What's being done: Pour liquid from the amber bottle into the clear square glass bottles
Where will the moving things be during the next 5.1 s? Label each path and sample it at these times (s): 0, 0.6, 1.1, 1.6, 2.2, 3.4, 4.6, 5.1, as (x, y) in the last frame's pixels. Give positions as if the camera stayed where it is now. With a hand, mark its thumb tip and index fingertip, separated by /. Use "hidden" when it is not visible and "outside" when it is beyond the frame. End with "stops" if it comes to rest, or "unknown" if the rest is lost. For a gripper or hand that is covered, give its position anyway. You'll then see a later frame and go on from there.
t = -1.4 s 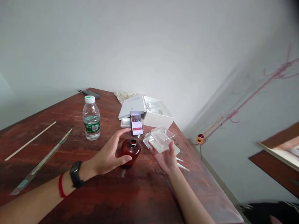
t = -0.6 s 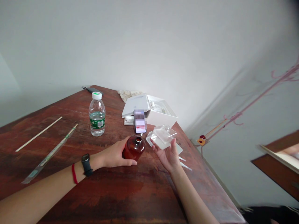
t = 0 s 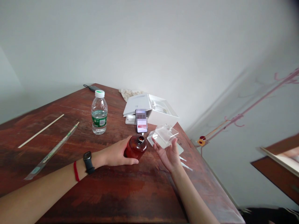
left hand: (139, 164)/(142, 142) (139, 164)/(142, 141) (142, 167)/(141, 147) (144, 165)/(141, 141) (144, 161)/(140, 140) stops
right hand: (174, 138)/(164, 130) (175, 137)/(164, 132) (176, 138)/(164, 132) (177, 137)/(165, 131) (177, 137)/(163, 131) (174, 138)/(164, 130) (169, 140)/(163, 131) (167, 141)/(161, 133)

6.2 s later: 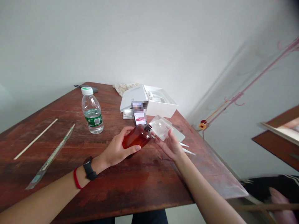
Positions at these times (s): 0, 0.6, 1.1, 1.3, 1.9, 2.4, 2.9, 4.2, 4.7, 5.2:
amber bottle: (137, 137) (136, 137) (136, 136) (136, 136) (138, 140) (138, 143) stops
clear square glass bottle: (160, 128) (160, 128) (160, 128) (160, 129) (164, 129) stops
left hand: (140, 146)/(136, 131) (140, 144)/(135, 127) (140, 144)/(135, 127) (140, 145)/(135, 127) (143, 152)/(137, 129) (145, 158)/(141, 134) stops
right hand: (167, 130)/(161, 124) (167, 131)/(160, 122) (166, 132)/(161, 121) (166, 133)/(162, 118) (166, 135)/(168, 117) (166, 139)/(169, 117) (166, 139)/(169, 117) (167, 138)/(167, 118) stops

